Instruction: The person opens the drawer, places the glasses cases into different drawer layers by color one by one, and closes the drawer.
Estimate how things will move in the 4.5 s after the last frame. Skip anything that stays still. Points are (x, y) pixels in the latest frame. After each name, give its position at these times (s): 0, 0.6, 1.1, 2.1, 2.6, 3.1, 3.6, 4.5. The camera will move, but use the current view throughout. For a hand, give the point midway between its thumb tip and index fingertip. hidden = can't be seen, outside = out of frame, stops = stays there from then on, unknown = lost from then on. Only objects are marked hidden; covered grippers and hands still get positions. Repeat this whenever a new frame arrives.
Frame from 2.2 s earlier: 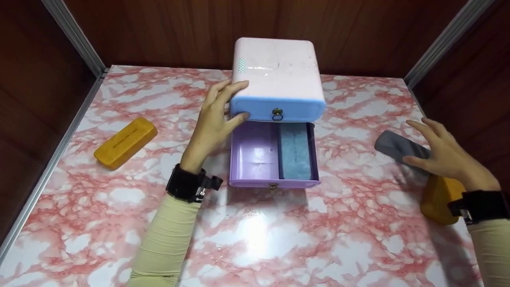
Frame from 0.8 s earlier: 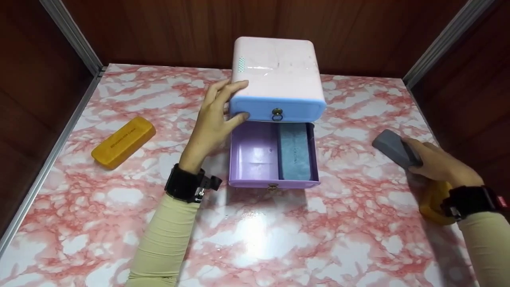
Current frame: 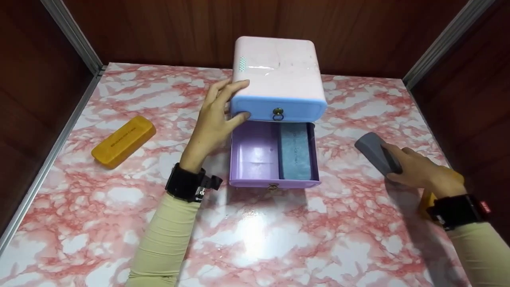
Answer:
gray glasses case: (379, 155) (370, 155) (364, 155) (343, 153) (313, 155) (291, 154) (268, 148) (258, 147)
right hand: (388, 156) (379, 158) (376, 157) (353, 156) (323, 159) (301, 156) (279, 149) (266, 146)

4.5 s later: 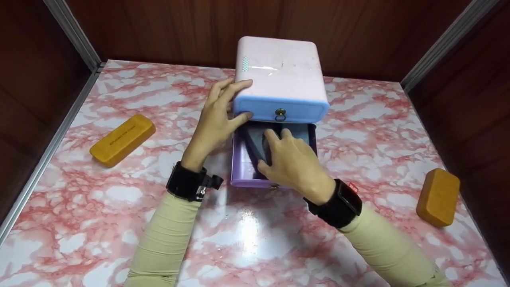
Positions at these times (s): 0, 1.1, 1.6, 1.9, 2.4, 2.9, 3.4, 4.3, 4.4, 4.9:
right hand: (268, 146) (260, 147) (256, 147) (254, 145) (259, 147) (264, 156) (281, 182) (277, 204) (276, 202) (277, 198)

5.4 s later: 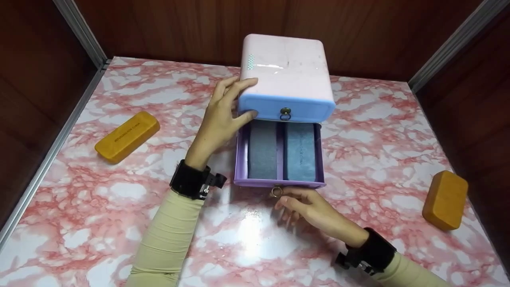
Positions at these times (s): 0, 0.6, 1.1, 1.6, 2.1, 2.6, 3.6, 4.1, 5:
gray glasses case: (263, 149) (263, 149) (264, 146) (264, 136) (263, 130) hidden hidden hidden hidden
purple drawer with ring pull: (280, 155) (280, 154) (282, 152) (280, 145) (279, 140) (279, 135) (278, 131) stops
right hand: (280, 197) (279, 189) (282, 184) (279, 168) (277, 155) (277, 145) (278, 134) (279, 132) (281, 142)

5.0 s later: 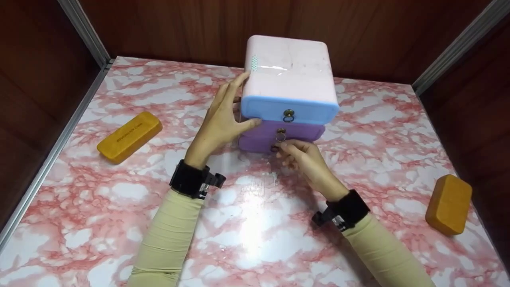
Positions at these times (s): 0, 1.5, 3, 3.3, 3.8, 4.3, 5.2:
purple drawer with ring pull: (276, 146) (276, 146) (275, 146) (275, 146) (275, 148) (275, 151) (275, 156)
left hand: (259, 95) (253, 106) stops
right hand: (283, 144) (286, 156) (275, 151) (275, 152) (274, 158) (274, 165) (274, 179)

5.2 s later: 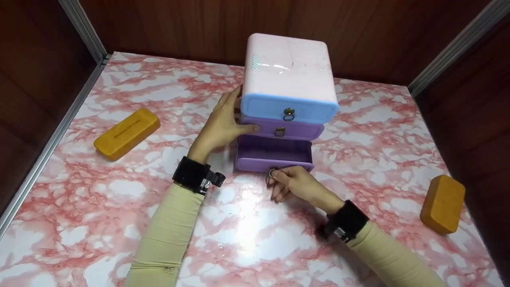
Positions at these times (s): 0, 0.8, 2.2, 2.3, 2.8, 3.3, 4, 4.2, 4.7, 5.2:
purple drawer with ring pull: (274, 155) (274, 158) (273, 163) stops
right hand: (273, 177) (273, 187) (273, 198) (273, 198) (273, 203) (274, 211) (305, 198) (328, 181) (378, 156) (410, 155)

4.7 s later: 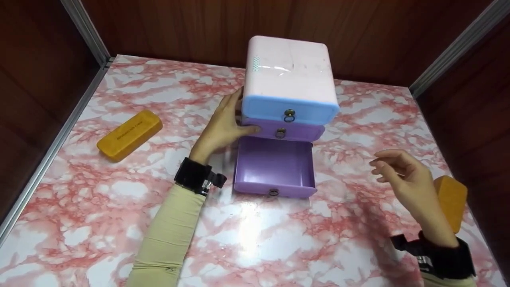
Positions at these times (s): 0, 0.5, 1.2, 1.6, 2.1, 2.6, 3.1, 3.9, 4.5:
yellow glasses case: (447, 204) (447, 204) (447, 204) (447, 204) (445, 205) (444, 206) (439, 203) (409, 178) (370, 172)
right hand: (378, 157) (411, 156) (436, 165) (436, 176) (439, 189) (438, 190) (435, 187) (405, 168) (368, 167)

